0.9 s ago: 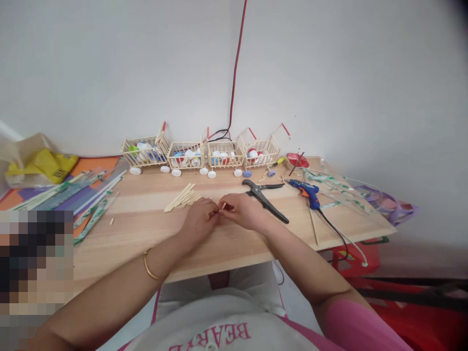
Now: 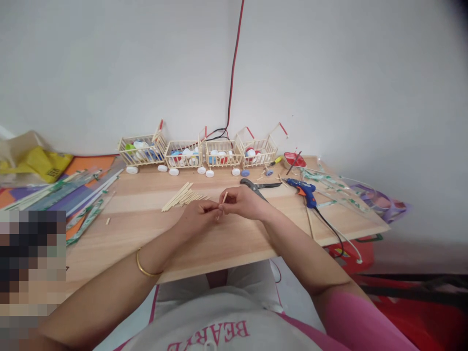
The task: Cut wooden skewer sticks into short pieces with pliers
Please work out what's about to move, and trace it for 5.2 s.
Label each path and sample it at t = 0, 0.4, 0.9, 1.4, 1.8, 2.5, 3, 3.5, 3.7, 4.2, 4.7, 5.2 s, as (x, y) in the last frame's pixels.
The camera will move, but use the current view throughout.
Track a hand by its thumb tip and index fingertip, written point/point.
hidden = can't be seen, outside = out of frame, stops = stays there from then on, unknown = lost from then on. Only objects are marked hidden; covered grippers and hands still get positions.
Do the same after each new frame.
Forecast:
dark gray pliers: (256, 189) (256, 189) (256, 189) (256, 189) (249, 194) (218, 200) (220, 201) (223, 204) (226, 209) (230, 212) (238, 207) (246, 207)
wooden stick piece: (224, 199) (211, 195) (211, 194) (216, 194) (212, 191) (214, 196) (214, 194) (213, 198) (216, 202) (214, 203) (221, 185) (223, 185)
left hand: (222, 211)/(224, 217) (216, 200)/(216, 206) (217, 201)/(217, 207) (218, 201)/(219, 204) (210, 200)/(212, 202) (206, 202)/(213, 197) (207, 202)/(213, 199) (211, 202)/(215, 205) (214, 205)/(217, 210) (211, 200)/(212, 209) (232, 218)/(225, 223) (258, 224)/(252, 239)
right hand: (220, 209)/(222, 209) (219, 216)/(219, 205) (217, 213)/(219, 208) (264, 210)/(264, 179) (262, 211)/(255, 191) (237, 222)/(231, 201) (233, 220)/(230, 207) (231, 219)/(234, 214) (232, 222)/(238, 223) (230, 216)/(239, 223) (229, 197)/(234, 215) (227, 196)/(232, 213)

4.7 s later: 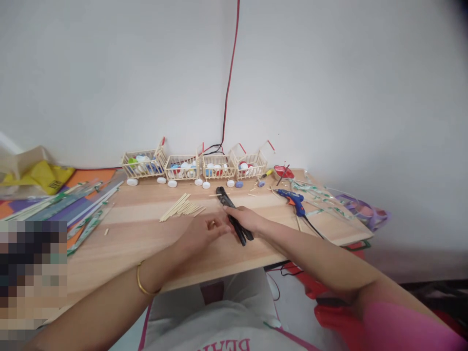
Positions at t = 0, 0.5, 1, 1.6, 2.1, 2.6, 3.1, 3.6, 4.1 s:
dark gray pliers: (232, 212) (234, 210) (239, 219) (238, 219) (237, 217) (238, 219) (243, 220) (242, 215) (239, 219)
wooden stick piece: (216, 195) (219, 195) (218, 206) (218, 208) (216, 209) (219, 209) stops
left hand: (227, 225)/(221, 230) (251, 229)/(246, 245) (255, 228)/(255, 246) (253, 231)/(259, 247) (255, 231)/(259, 246) (256, 231)/(261, 249) (216, 205)/(215, 209) (219, 209)/(218, 213) (217, 211)/(218, 214)
right hand: (224, 206)/(229, 223) (223, 206)/(227, 222) (224, 213)/(234, 232) (229, 226)/(242, 236) (231, 227)/(242, 235) unknown

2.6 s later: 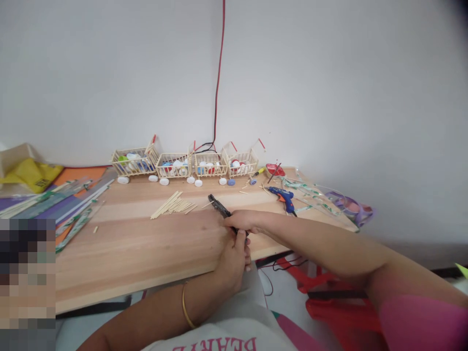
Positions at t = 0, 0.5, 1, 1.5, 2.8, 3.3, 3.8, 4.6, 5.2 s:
dark gray pliers: (226, 214) (231, 217) (231, 212) (229, 215) (248, 204) (251, 201) stops
short wooden stick: hidden hidden hidden hidden (198, 197) (168, 184) (169, 188) (195, 195) (211, 200)
wooden stick piece: (210, 206) (213, 206) (214, 203) (213, 206) (206, 198) (171, 179) (172, 185) (190, 194) (203, 200)
left hand: (245, 227)/(250, 243) (207, 202)/(207, 206) (210, 206)/(210, 210) (208, 208)/(210, 211) (209, 198)/(207, 197) (169, 175)/(170, 174) (171, 180)/(171, 178) (199, 182)/(206, 183) (201, 203)/(198, 206)

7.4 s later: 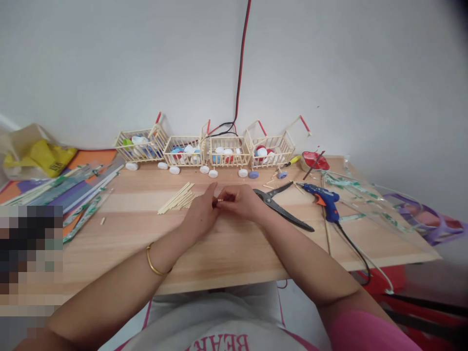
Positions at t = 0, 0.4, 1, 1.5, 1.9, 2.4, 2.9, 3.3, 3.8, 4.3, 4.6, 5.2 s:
short wooden stick: (221, 201) (219, 202) (218, 198) (222, 200) (220, 193) (218, 192) (220, 190) (217, 192) hidden hidden hidden hidden
wooden stick piece: (219, 202) (217, 203) (214, 198) (219, 200) (218, 194) (216, 192) (202, 181) (213, 191) (207, 191) (203, 200) (202, 203) (201, 210)
left hand: (217, 206)/(216, 184) (217, 206)/(217, 181) (223, 203)/(220, 190) (224, 202)/(225, 202) (224, 199)/(224, 199) (221, 199)/(219, 200) (206, 185)/(205, 188) (217, 196)/(222, 195) (204, 197)/(201, 203) (198, 201)/(190, 208) (216, 195)/(214, 202) (130, 155)/(130, 160)
right hand: (219, 204)/(220, 204) (220, 203)/(220, 204) (218, 198)/(221, 198) (219, 195)/(223, 194) (218, 206)/(217, 191) (216, 205)/(213, 188) (217, 200)/(216, 176) (214, 206)/(213, 181) (268, 160)/(220, 169) (208, 225)/(217, 223) (209, 229)/(222, 231) (205, 227)/(225, 225)

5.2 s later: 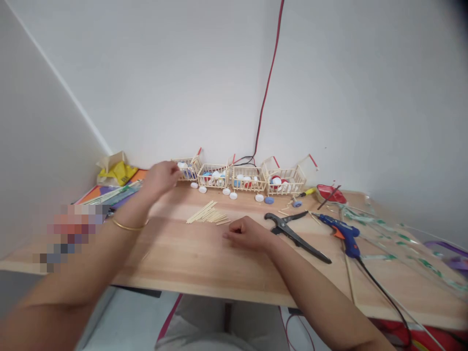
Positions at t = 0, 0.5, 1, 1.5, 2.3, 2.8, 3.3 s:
green and clear plastic wrapper: hidden hidden (156, 159) (232, 203) (243, 203) (254, 213) (233, 194)
long wooden stick: hidden hidden (157, 163) (226, 207) (238, 186) (263, 202) (275, 206)
long wooden stick: hidden hidden (159, 164) (230, 205) (242, 186) (267, 201) (275, 204)
right hand: (225, 236)/(242, 237) (225, 233)/(240, 235) (230, 227)/(238, 234) (237, 234)/(244, 240) (232, 238)/(236, 244) (272, 186)/(264, 196) (300, 176)/(295, 191)

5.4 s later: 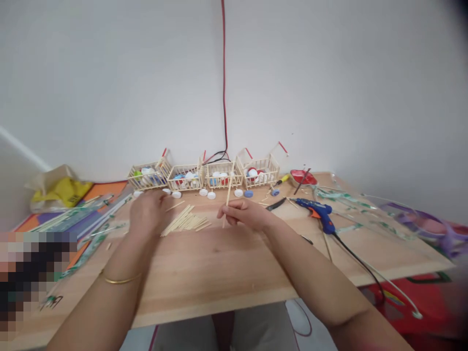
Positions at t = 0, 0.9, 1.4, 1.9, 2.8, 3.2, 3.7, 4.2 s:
short wooden stick: hidden (208, 210) (217, 229) (207, 215) (214, 220) (214, 226) (216, 223) (216, 229)
long wooden stick: (229, 194) (229, 192) (213, 197) (201, 197) (219, 199) (215, 215) (222, 196) (222, 198)
long wooden stick: (170, 209) (153, 220) stops
left hand: (168, 199)/(170, 201) (206, 216)/(208, 216) (220, 228)/(220, 229) (211, 217)/(211, 218) (216, 224)/(216, 231) (214, 230)/(213, 238) (217, 230)/(220, 230) (220, 228)/(219, 234)
right hand: (223, 207)/(219, 217) (218, 208)/(219, 207) (213, 221)/(219, 219) (214, 226)/(210, 218) (214, 222)/(216, 223) (215, 228)/(216, 229) (214, 222)/(218, 224) (215, 224)/(219, 224)

